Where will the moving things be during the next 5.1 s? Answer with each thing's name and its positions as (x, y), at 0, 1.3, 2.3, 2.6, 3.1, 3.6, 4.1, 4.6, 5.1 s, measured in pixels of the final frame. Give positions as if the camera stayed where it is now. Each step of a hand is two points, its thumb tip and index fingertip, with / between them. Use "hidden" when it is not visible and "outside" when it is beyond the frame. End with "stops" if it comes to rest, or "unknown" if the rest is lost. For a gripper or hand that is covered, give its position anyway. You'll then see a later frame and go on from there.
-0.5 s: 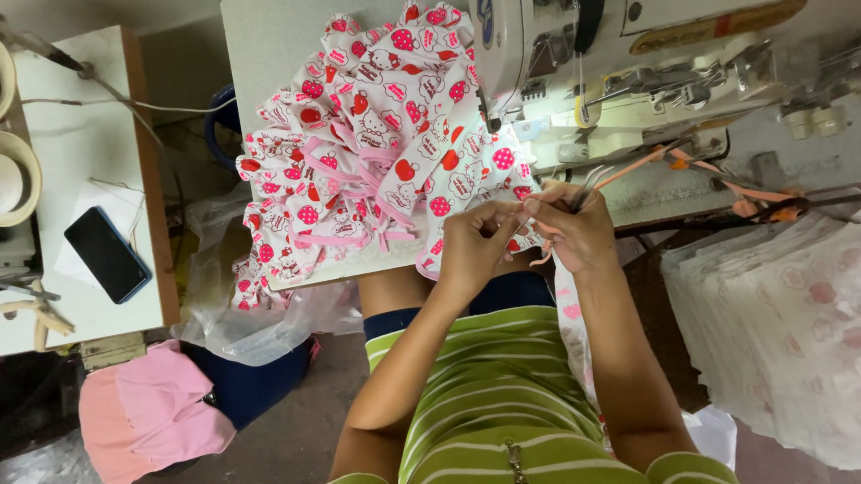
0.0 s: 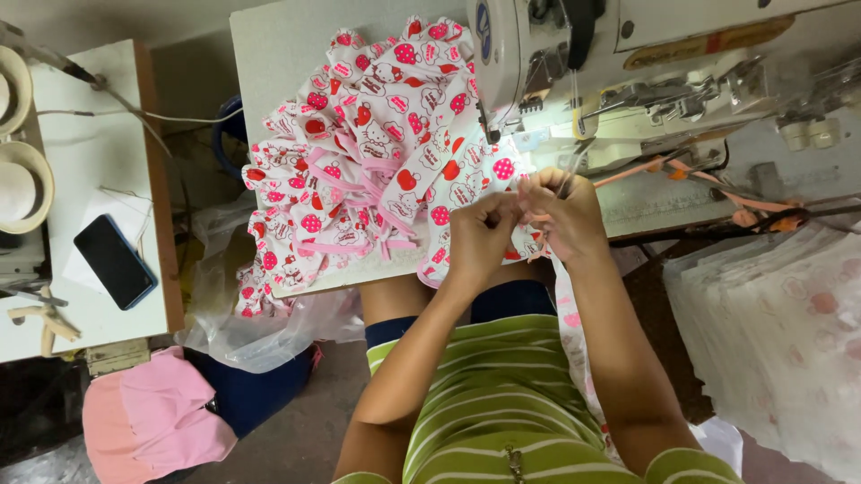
white strawberry-print garment: (478, 181) (492, 215) (494, 215) (486, 207) stops
small metal thread snips: (565, 183) (526, 175) (523, 172) hidden hidden hidden hidden hidden hidden
left hand: (510, 208)/(522, 200) (509, 180)/(512, 180) (515, 177)/(506, 163) (500, 187)/(511, 162) (504, 188)/(516, 152) (503, 186)/(515, 150) (500, 184)/(514, 150) (499, 180)/(510, 155) (496, 180)/(508, 155)
right hand: (516, 183)/(526, 193) (531, 180)/(536, 180) (530, 178)/(536, 182) (531, 152)/(536, 162) (521, 146)/(526, 153) stops

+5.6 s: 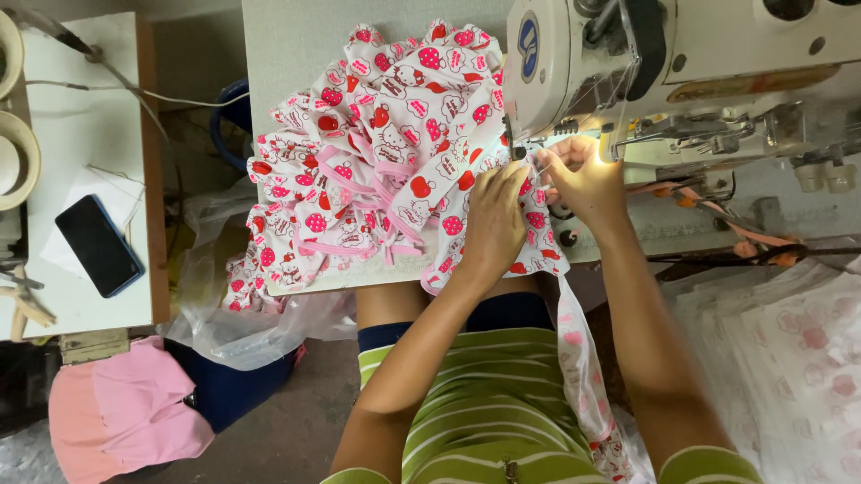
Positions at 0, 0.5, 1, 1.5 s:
left hand: (512, 194)/(529, 168) (507, 195)/(524, 168) (493, 107)/(510, 94) (514, 117)/(522, 90)
right hand: (542, 153)/(547, 159) (544, 156)/(547, 160) (550, 136)/(553, 143) (603, 138)/(564, 129)

